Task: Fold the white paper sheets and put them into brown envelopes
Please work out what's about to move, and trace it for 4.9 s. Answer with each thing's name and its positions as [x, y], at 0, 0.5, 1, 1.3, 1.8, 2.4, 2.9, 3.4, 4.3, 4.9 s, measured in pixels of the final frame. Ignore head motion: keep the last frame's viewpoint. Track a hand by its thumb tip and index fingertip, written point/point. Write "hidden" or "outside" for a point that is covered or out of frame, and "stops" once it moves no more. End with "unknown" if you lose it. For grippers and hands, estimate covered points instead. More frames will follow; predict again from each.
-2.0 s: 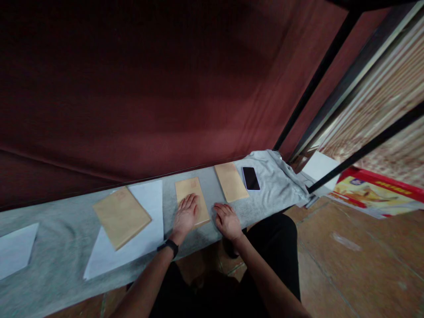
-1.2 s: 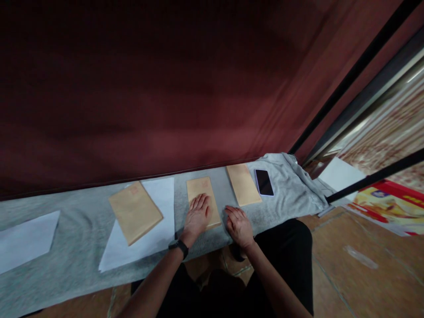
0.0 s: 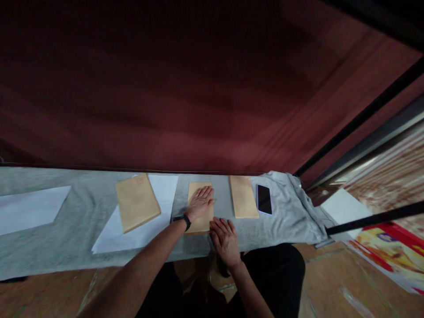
left hand: [212, 200]/[214, 191] [210, 233]/[213, 219] [200, 235]/[207, 231] [198, 237]/[205, 235] [199, 238]/[207, 234] [196, 233]/[205, 228] [194, 233]/[204, 226] [210, 215]/[214, 205] [202, 211]/[202, 200] [191, 221]/[188, 207]
right hand: [214, 233]/[209, 223] [221, 224]/[214, 220] [206, 207]/[200, 202] [206, 204]/[203, 194] [206, 221]/[201, 211] [212, 231]/[207, 219] [201, 245]/[200, 230] [201, 242]/[201, 230] stops

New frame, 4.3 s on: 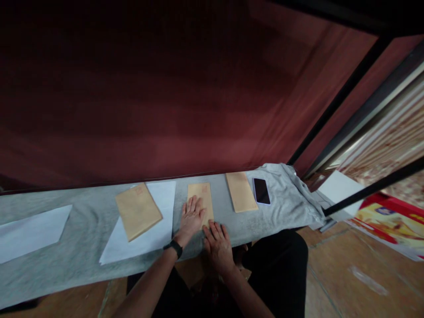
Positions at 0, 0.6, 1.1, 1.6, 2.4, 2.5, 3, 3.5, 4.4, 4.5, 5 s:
brown envelope: [201, 204] [200, 206] [209, 196] [211, 201] [210, 203] [210, 203] [210, 204] [209, 200] stops
left hand: [202, 211]/[201, 200] [193, 221]/[188, 209] [200, 212]/[200, 205] [206, 221]/[201, 210] [214, 200]/[214, 190] [216, 197]/[216, 188] [217, 200]/[220, 191] [217, 212]/[221, 202] [219, 251]/[220, 233] [219, 251]/[221, 233] [217, 250]/[222, 228]
right hand: [204, 240]/[203, 228] [204, 239]/[204, 225] [213, 219]/[208, 217] unknown

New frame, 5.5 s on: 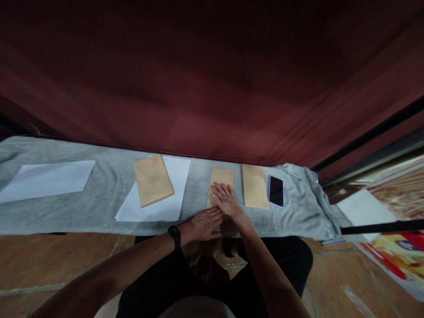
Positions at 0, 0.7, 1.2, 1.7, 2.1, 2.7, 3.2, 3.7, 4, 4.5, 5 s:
left hand: [223, 236]/[228, 218] [221, 236]/[224, 221] [217, 235]/[221, 216] [225, 205]/[229, 194] [230, 194]/[231, 182] [229, 204]/[235, 194] [226, 217]/[233, 208] [225, 234]/[227, 213] [224, 234]/[226, 215] [219, 234]/[221, 214] [217, 234]/[219, 213]
right hand: [215, 196]/[211, 188] [219, 214]/[216, 202] [224, 225]/[223, 210] [228, 224]/[224, 213] [230, 224]/[224, 213] [230, 223]/[224, 214] [231, 223]/[225, 214] [226, 212]/[222, 202] [220, 196]/[220, 186] [225, 188]/[230, 180] [222, 210]/[226, 197]

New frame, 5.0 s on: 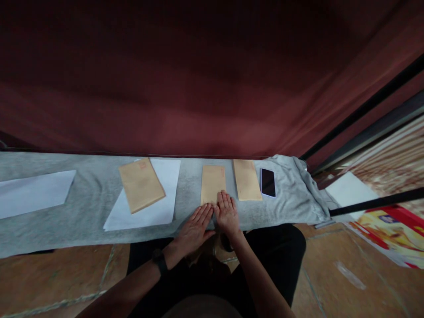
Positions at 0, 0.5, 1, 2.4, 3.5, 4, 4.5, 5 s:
brown envelope: [213, 186] [214, 188] [215, 187] [220, 181] [225, 179] [247, 178] stops
left hand: [213, 231]/[214, 211] [214, 216]/[215, 205] [218, 191]/[213, 178] [219, 203]/[216, 198] [219, 202]/[216, 199] [212, 206]/[215, 203] [198, 213]/[202, 211] [171, 221]/[169, 212]
right hand: [216, 207]/[219, 194] [226, 210]/[226, 198] [226, 210]/[226, 198] [232, 208]/[225, 207] [226, 205]/[223, 209] [245, 195]/[248, 201] [250, 195]/[251, 200] [246, 200]/[246, 203]

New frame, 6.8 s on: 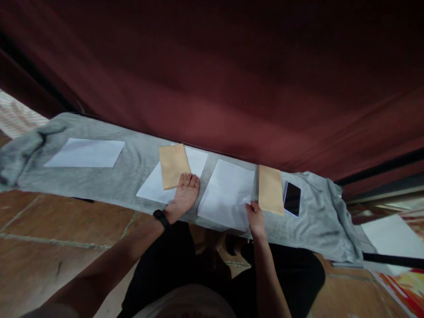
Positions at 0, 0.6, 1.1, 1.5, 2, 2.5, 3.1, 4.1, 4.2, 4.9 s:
left hand: [194, 188]/[202, 181] [222, 206]/[222, 193] [221, 208]/[224, 195] [219, 206]/[219, 192] [215, 205]/[213, 189] [214, 212]/[215, 196] [215, 211]/[219, 200] [213, 198]/[213, 184] [217, 197]/[219, 183] [221, 182]/[224, 173]
right hand: [245, 205]/[245, 205] [242, 202]/[244, 194] [222, 204]/[225, 194] [227, 205]/[234, 194] [235, 209]/[243, 198] [237, 211]/[246, 201] [221, 199]/[223, 189] [234, 202]/[241, 192] [231, 198]/[236, 187] [225, 180]/[226, 173]

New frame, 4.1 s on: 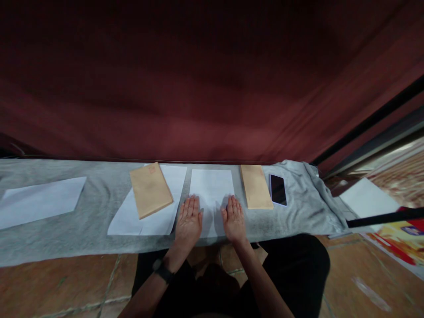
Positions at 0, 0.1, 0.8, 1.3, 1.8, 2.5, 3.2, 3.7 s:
left hand: [201, 213]/[197, 198] [205, 210]/[203, 195] [207, 192]/[208, 182] [207, 185]/[205, 175] [206, 181]/[200, 172] [200, 180]/[196, 172] [205, 230]/[205, 212] [201, 238]/[199, 219]
right hand: [223, 210]/[228, 197] [219, 207]/[222, 194] [210, 190]/[210, 182] [212, 182]/[214, 174] [217, 180]/[223, 172] [225, 181]/[230, 174] [217, 225]/[220, 209] [235, 227]/[238, 212]

